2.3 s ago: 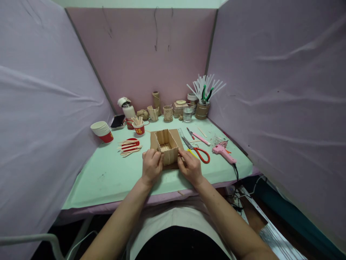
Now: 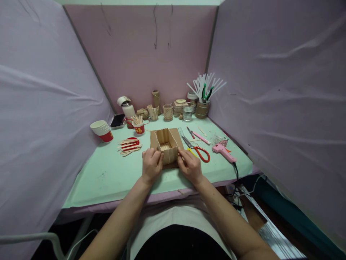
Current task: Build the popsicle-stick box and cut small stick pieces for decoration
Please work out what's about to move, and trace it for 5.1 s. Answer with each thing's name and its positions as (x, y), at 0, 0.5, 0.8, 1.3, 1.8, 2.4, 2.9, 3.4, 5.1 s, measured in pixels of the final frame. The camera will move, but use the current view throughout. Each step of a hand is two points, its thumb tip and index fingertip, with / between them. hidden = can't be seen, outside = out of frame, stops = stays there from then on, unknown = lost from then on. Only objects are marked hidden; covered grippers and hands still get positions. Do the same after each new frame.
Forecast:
popsicle-stick box: (167, 146) (167, 146) (166, 146) (166, 146) (166, 146) (167, 146) (160, 146) (160, 145) (164, 130)
left hand: (162, 154)/(161, 159) (162, 154)/(161, 159) (162, 154)/(161, 159) (162, 154)/(162, 159) (162, 154)/(161, 160) (163, 159)/(159, 156) (163, 161)/(145, 144) (164, 161)/(146, 145) (188, 208)/(176, 178)
right hand: (180, 157)/(176, 148) (180, 157)/(176, 148) (180, 157)/(176, 148) (180, 157)/(176, 148) (180, 157)/(176, 148) (182, 158)/(180, 149) (165, 175)/(161, 166) (176, 148)/(172, 136) (183, 162)/(177, 161)

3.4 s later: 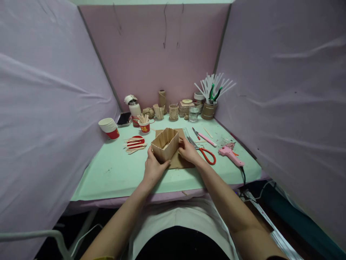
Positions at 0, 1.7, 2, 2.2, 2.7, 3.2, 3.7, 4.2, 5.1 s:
popsicle-stick box: (165, 145) (170, 130) stops
left hand: (169, 161)/(152, 144) (192, 210)/(181, 179) unknown
right hand: (181, 148)/(177, 136) (188, 163)/(182, 162) (195, 156)/(189, 154) (186, 146)/(184, 151) (165, 140)/(165, 146) (161, 150)/(161, 155) (159, 152)/(160, 157) (160, 153)/(161, 158) (214, 100)/(213, 100)

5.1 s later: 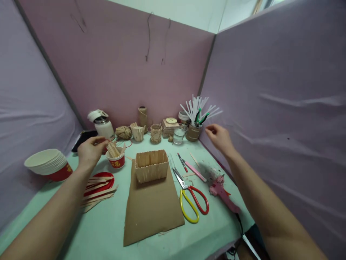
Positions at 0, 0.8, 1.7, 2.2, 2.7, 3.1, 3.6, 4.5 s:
green and black pruning shears: (201, 118) (209, 106) (145, 217) (151, 208) (177, 181) (188, 163) (187, 169) (179, 176)
left hand: (108, 142)/(106, 138) (103, 139)/(99, 134) (152, 237)/(150, 203) (133, 227)/(130, 209) (140, 200)/(123, 180) (152, 181)/(143, 157) unknown
right hand: (206, 131)/(204, 130) (221, 96)/(222, 98) (163, 238)/(157, 210) (153, 225)/(158, 212) (159, 204)/(166, 185) (171, 181)/(177, 163) (169, 188)/(174, 169) (161, 200)/(167, 175)

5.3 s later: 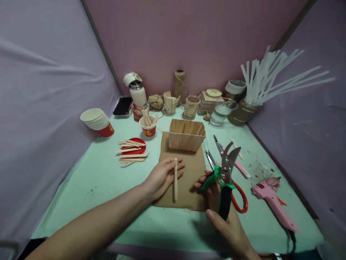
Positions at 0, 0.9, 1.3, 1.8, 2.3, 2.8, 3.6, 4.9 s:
green and black pruning shears: (223, 179) (197, 199) (190, 195) (191, 196) (189, 192) stops
wooden popsicle stick: (176, 180) (179, 188) (175, 191) (177, 191) (176, 190) (176, 193) (174, 194) (172, 195)
left hand: (178, 160)/(178, 162) (183, 171)/(181, 171) (179, 172)/(176, 171) (181, 173)/(178, 174) (180, 172)/(178, 173) (182, 174)/(177, 176) (182, 175)/(175, 177) (182, 175)/(177, 184)
right hand: (208, 205)/(206, 181) (200, 239)/(188, 203) (191, 232)/(185, 190) (197, 233)/(187, 192) (198, 231)/(184, 193) (199, 233)/(186, 201) (202, 231)/(186, 207) (200, 220)/(194, 212)

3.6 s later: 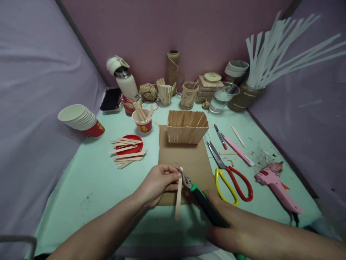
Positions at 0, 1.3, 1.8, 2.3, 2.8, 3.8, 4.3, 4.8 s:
wooden popsicle stick: (179, 194) (176, 195) (173, 196) (173, 197) (166, 190) (170, 180) (167, 169) (168, 168)
left hand: (185, 173)/(178, 175) (185, 172)/(180, 181) (182, 174)/(177, 182) (182, 174)/(177, 181) (174, 168)/(169, 176) (175, 172)/(168, 161) (166, 162)/(158, 156) (170, 167)/(166, 163)
right hand: (214, 234)/(192, 207) (209, 221)/(201, 210) (207, 222)/(200, 209) (211, 227)/(202, 213) (215, 231)/(194, 208) (215, 228)/(210, 228) (215, 227)/(209, 228) (218, 230)/(199, 222)

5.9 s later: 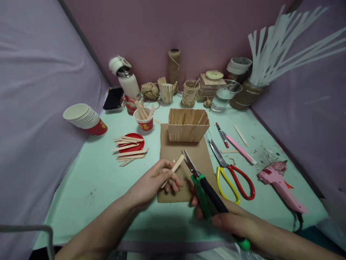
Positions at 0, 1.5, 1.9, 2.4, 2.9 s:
green and black pruning shears: (200, 183) (189, 190) stops
wooden popsicle stick: (172, 171) (171, 189) (169, 189) (169, 190) (166, 194)
left hand: (175, 170)/(174, 169) (177, 172)/(175, 183) stops
right hand: (213, 221)/(194, 206) (204, 235)/(180, 193) (201, 234)/(182, 196) (203, 231)/(186, 202) (200, 221)/(187, 207)

